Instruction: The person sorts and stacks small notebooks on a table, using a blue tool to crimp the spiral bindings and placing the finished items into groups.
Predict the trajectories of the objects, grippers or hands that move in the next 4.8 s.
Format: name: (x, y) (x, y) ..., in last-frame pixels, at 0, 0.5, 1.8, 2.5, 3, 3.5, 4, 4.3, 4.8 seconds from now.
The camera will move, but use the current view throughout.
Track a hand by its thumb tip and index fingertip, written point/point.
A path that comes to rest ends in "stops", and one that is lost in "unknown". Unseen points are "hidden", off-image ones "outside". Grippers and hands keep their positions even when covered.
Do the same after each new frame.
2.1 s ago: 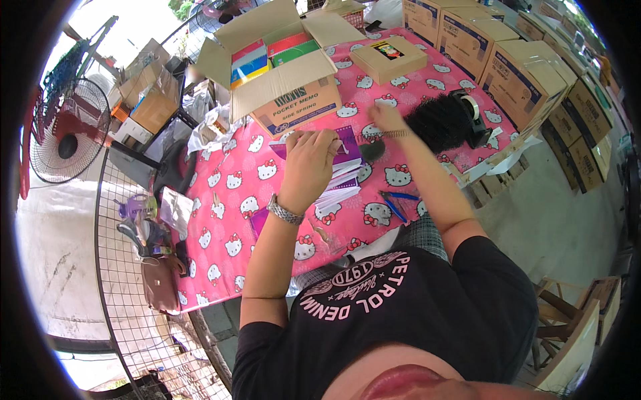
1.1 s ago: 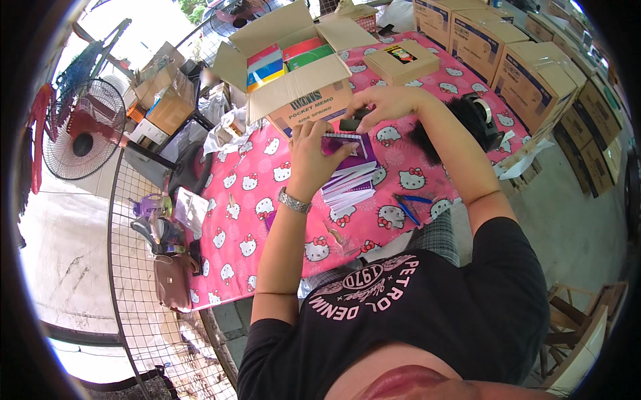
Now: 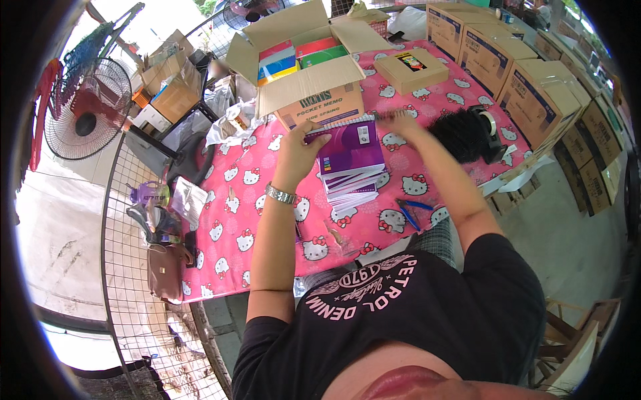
dark green rubber pad: (372, 142) (389, 168) stops
purple pocket notebook: (343, 135) (334, 140) (324, 141) (332, 141) (322, 144) (326, 142) (326, 142) (305, 145) (292, 140)
black spiral coil: (343, 122) (327, 129) (325, 136) (323, 137) (321, 140) (319, 134) (319, 137) (314, 116) (297, 128)
left hand: (327, 137)/(319, 128) (329, 138)/(318, 131) (327, 142)/(319, 142) (325, 143)/(310, 136) (328, 142)/(315, 137) (317, 136)/(315, 140) (318, 143)/(316, 135) (309, 148)/(303, 136) (287, 170)/(281, 158)
right hand: (373, 122)/(383, 121) (340, 120)/(338, 115) (333, 135)/(334, 126) (343, 135)/(335, 122) (339, 142)/(324, 130) (330, 129)/(330, 122) (323, 139)/(325, 128) (314, 149)/(319, 142) (294, 172)/(295, 164)

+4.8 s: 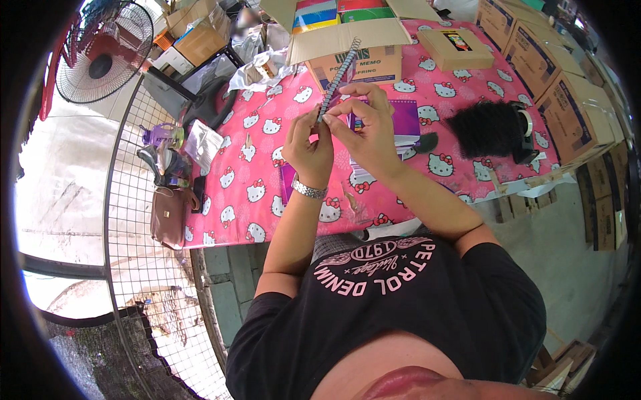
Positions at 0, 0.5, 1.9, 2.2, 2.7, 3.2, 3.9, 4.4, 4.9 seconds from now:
purple pocket notebook: (340, 85) (346, 83) (292, 180) (306, 177) stops
purple pocket notebook: hidden hidden hidden hidden hidden hidden hidden (363, 106) (381, 106)
bundle of unbound purple notebooks: (395, 120) (395, 120) (395, 120) (395, 120) (385, 121) (379, 116) (368, 93) (373, 115) (390, 127)
black spiral coil: (340, 77) (341, 76) (279, 182) hidden hidden hidden hidden hidden hidden
left hand: (320, 119)/(316, 105) (325, 117)/(318, 106) (281, 197)/(276, 198) (371, 140)/(369, 127) (389, 100)/(387, 104) (389, 98)/(384, 105) (347, 79)/(345, 74) (379, 136)/(382, 115) (383, 101)/(381, 89)
right hand: (328, 123)/(332, 115) (332, 121)/(335, 113) (482, 127)/(485, 120) (481, 123)/(482, 119) (420, 148)/(430, 99) (404, 140)/(406, 90) (395, 113)/(403, 106) (385, 103)/(392, 97) (425, 92)/(417, 80)

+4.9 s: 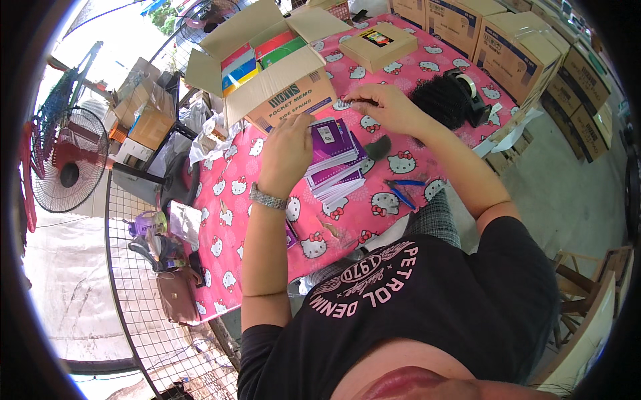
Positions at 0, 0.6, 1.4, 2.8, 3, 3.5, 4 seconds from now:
dark green rubber pad: (378, 148) (378, 148) hidden (337, 113) (326, 113) (376, 151) (376, 151)
purple pocket notebook: (317, 137) (303, 140) (329, 133) (318, 136) (321, 136) (327, 136) (321, 136)
black spiral coil: (361, 101) (352, 121) hidden (331, 130) (329, 128) (353, 115) (318, 118)
left hand: (317, 131)/(312, 121) (339, 129)/(324, 128) (326, 138)/(322, 130) (333, 140)/(313, 126) (326, 138)/(312, 127) (317, 133)/(303, 124) (311, 131)/(297, 126)
right hand: (352, 106)/(342, 98) (348, 125)/(335, 116) (365, 138)/(369, 122) (338, 122)/(318, 118) (333, 111)/(311, 107) (369, 137)/(368, 127) (327, 130)/(326, 115)

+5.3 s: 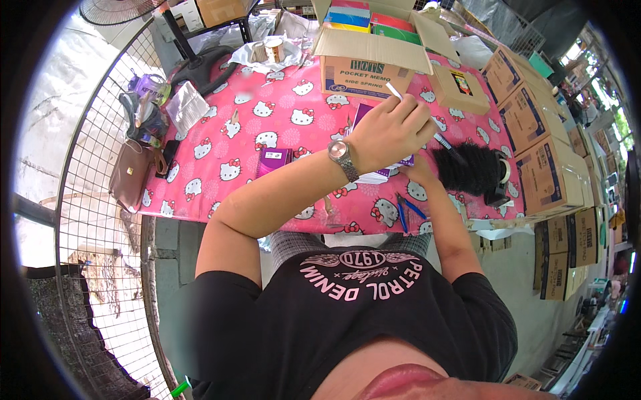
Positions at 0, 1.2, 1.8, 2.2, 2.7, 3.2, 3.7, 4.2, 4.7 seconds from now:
dark green rubber pad: hidden (448, 102) (425, 100) (423, 138) (420, 165) stops
blue-handled pliers: (407, 208) (407, 208) (407, 208) (407, 208) (405, 211) (405, 128) (405, 135) (413, 202) (413, 202)
purple pocket notebook: (413, 112) (413, 128) (412, 129) (414, 125) (405, 108) (412, 108) (393, 92) (275, 171) (283, 160)
black spiral coil: (443, 143) (423, 118) (414, 117) (421, 115) (410, 91) (409, 97) (393, 89) hidden hidden
left hand: (415, 128)/(420, 123) (405, 124)/(391, 108) (398, 117)/(388, 101) (392, 111)/(384, 98) (391, 101)/(383, 95) (385, 105)/(382, 102) (361, 103)/(366, 91) (285, 158)/(287, 146) (382, 148)/(388, 141)
right hand: (397, 168)/(402, 153) (452, 100)/(422, 93) (426, 99)/(402, 96) (412, 123)/(414, 119) (403, 217)/(415, 201) (397, 137)/(410, 110) (405, 147)/(402, 128) (430, 166)/(437, 162) (449, 149)/(450, 147)

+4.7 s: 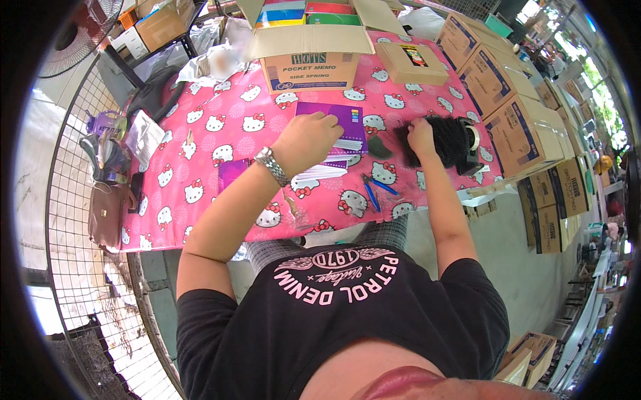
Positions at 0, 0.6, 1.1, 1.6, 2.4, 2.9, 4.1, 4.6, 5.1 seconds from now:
dark green rubber pad: (379, 148) (379, 148) (379, 148) (379, 148) (391, 99) (361, 102) (344, 81) (360, 122) (369, 150)
blue-handled pliers: (377, 189) (377, 189) (377, 189) (377, 189) (377, 189) (377, 189) (377, 189) (377, 189) (395, 160)
purple pocket notebook: (332, 122) (333, 103) (328, 107) (328, 111) (339, 113) (344, 116) (333, 115) (336, 98) (335, 102)
black spiral coil: hidden (373, 104) (370, 105) (379, 118) (377, 124) (366, 114) (339, 98) (337, 83) (340, 86)
left hand: (330, 141)/(336, 132) (347, 104)/(341, 97) (353, 108)/(342, 103) (361, 117)/(361, 102) (355, 123)/(339, 103) (353, 124)/(340, 97) (329, 105)/(320, 87) (315, 94)/(309, 88) (310, 92)/(307, 93)
right hand: (409, 125)/(410, 123) (368, 108)/(364, 94) (376, 111)/(370, 102) (376, 112)/(377, 96) (398, 98)/(370, 92) (384, 104)/(358, 94) (372, 76)/(335, 73) (357, 153)/(361, 148) (387, 161)/(396, 145)

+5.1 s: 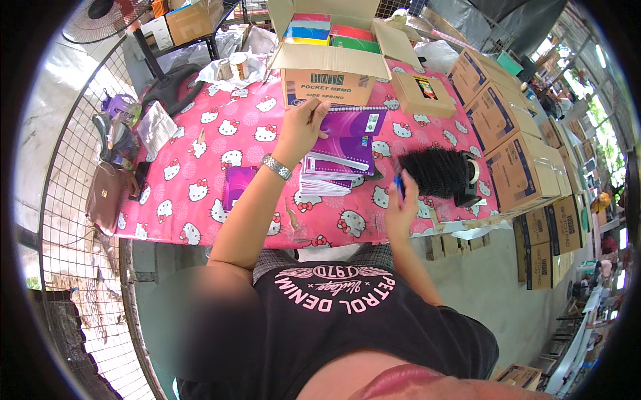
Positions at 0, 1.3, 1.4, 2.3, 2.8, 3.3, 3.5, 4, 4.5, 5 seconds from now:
dark green rubber pad: (376, 174) (376, 174) (376, 174) (376, 174) (376, 174) (376, 174) (376, 174) (379, 143) (382, 113) (379, 173)
blue-handled pliers: (400, 185) (366, 215) (372, 218) stops
purple pocket notebook: (353, 123) (238, 189) (240, 189) (244, 178) stops
purple pocket notebook: (344, 149) (344, 149) (344, 149) (348, 138) (345, 126) stops
black spiral coil: (357, 109) (222, 188) (225, 187) hidden hidden hidden hidden hidden hidden hidden
black spiral coil: hidden hidden hidden (399, 136) (395, 134) (393, 136) (403, 142) (402, 158) (406, 148) (398, 142)
left hand: (328, 111)/(325, 111) (220, 188)/(217, 191) (225, 201)/(217, 203) (352, 127)/(354, 118) (366, 129)/(361, 122) (371, 136)/(375, 122) (370, 137)/(373, 125) (373, 144)/(372, 128) (370, 140)/(357, 119) (365, 135)/(352, 121)
right hand: (391, 186)/(401, 172) (365, 217)/(372, 202) (374, 200)/(382, 191) (393, 141)/(391, 125) (389, 138)/(388, 125) (386, 134)/(383, 119) (400, 130)/(392, 133) (380, 134)/(385, 126) (381, 118)/(377, 108) (387, 128)/(380, 140)

